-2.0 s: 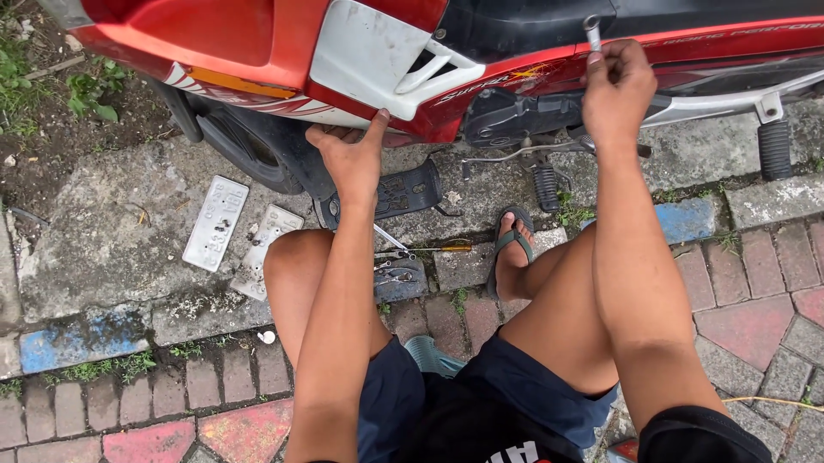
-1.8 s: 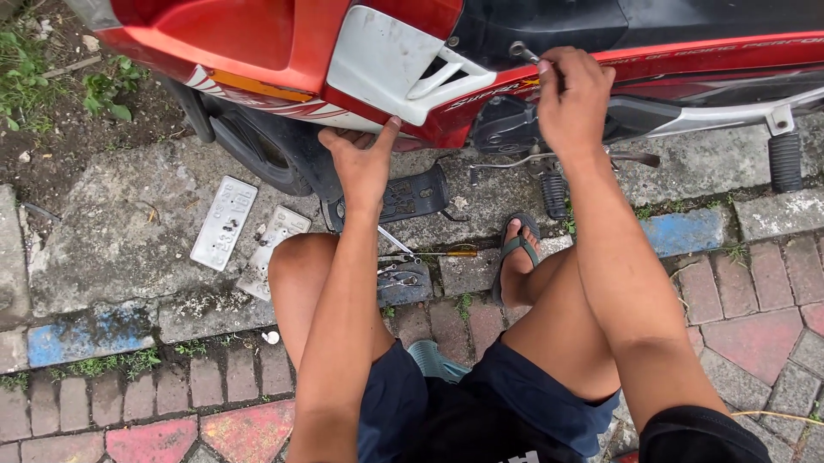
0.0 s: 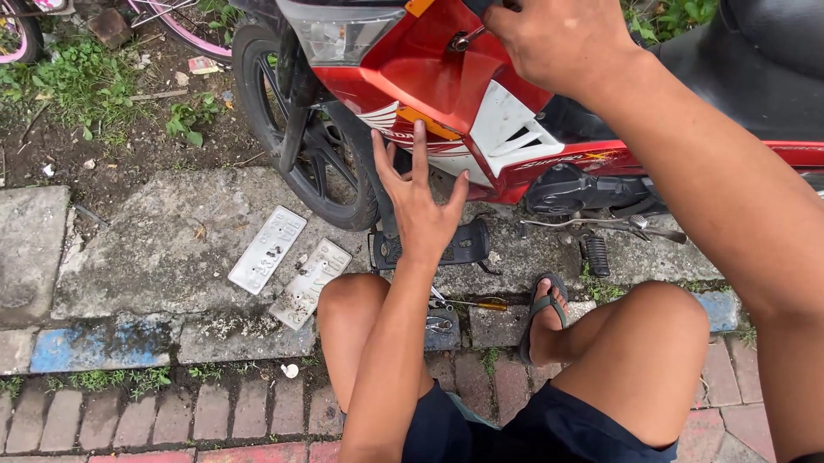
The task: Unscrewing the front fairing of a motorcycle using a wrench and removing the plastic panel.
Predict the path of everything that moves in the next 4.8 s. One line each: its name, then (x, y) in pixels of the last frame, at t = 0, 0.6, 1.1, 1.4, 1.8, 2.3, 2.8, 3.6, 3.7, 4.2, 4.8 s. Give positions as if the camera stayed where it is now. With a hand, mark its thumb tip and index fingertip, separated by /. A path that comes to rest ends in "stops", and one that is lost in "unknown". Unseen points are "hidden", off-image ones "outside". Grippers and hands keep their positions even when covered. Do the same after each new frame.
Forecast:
silver metal wrench: (475, 35) (479, 45) (483, 54) (485, 58) (466, 38) (479, 52) (470, 35) (479, 44) (474, 51) (475, 37) (476, 49)

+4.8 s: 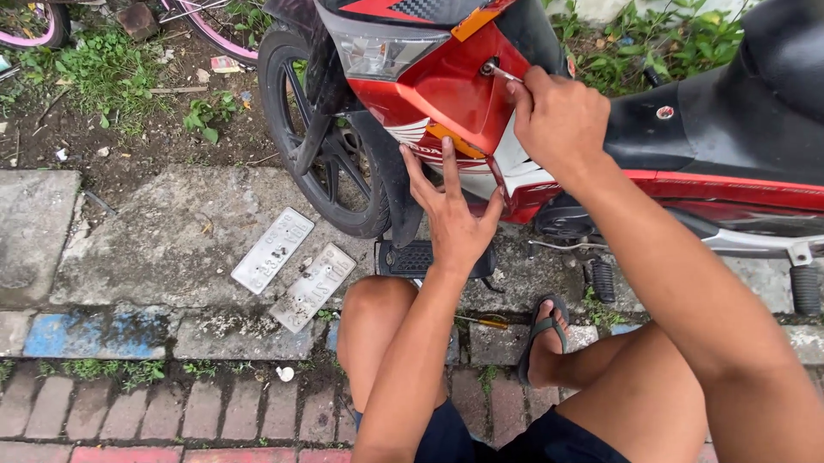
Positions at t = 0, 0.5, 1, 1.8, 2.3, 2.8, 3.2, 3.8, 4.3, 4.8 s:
silver metal wrench: (509, 76) (498, 64) (494, 65) (511, 75) (519, 66) (494, 63) (498, 62) (519, 77) (503, 60) (513, 80)
right hand: (519, 84)/(528, 91) (538, 65)/(539, 65) (529, 53)/(536, 53) (525, 80)/(534, 92) (538, 70)/(555, 74) (523, 62)/(535, 59) (526, 57)/(536, 59) (530, 79)/(548, 86) (533, 60)/(539, 59) (524, 84)/(542, 93)

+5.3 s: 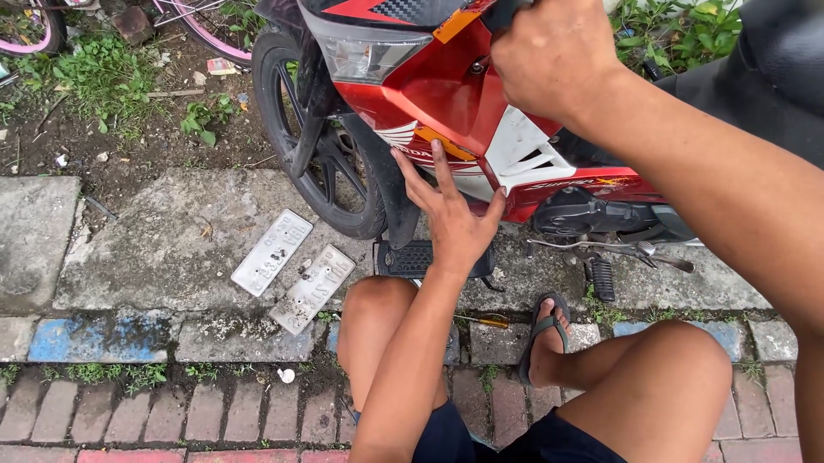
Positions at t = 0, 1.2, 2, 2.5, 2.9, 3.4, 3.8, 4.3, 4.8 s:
silver metal wrench: (484, 63) (490, 57) (503, 68) (489, 60) (496, 62) (504, 60) (491, 56) (491, 62) (498, 68)
left hand: (500, 188)/(432, 147) (497, 191)/(435, 144) (497, 193)/(435, 145) (498, 194)/(435, 145) (497, 192)/(434, 145) (491, 198)/(437, 149) (495, 199)/(435, 148) (491, 197)/(434, 147) (491, 204)/(437, 153)
right hand: (514, 57)/(528, 68) (517, 53)/(534, 54) (511, 69)/(526, 77) (516, 55)/(529, 59) (506, 60)/(526, 68) (520, 62)/(544, 61) (506, 54)/(518, 44) (504, 56)/(521, 55) (503, 67)/(527, 76)

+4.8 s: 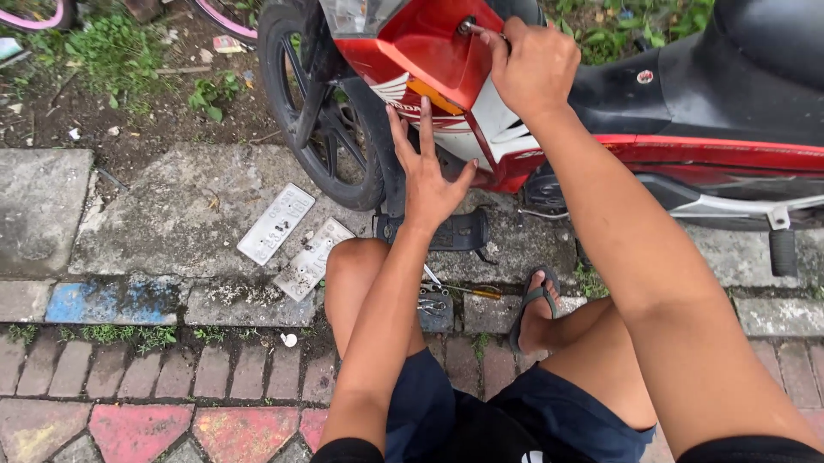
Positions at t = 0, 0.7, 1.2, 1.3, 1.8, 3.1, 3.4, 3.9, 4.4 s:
left hand: (474, 158)/(423, 105) (479, 152)/(440, 99) (479, 155)/(436, 104) (479, 154)/(435, 106) (483, 124)/(385, 112) (484, 130)/(384, 109) (483, 128)/(383, 110) stops
right hand: (487, 31)/(509, 40) (490, 38)/(508, 54) (507, 38)/(529, 33) (501, 30)/(514, 25) (496, 21)/(494, 13) (501, 30)/(504, 28) unknown

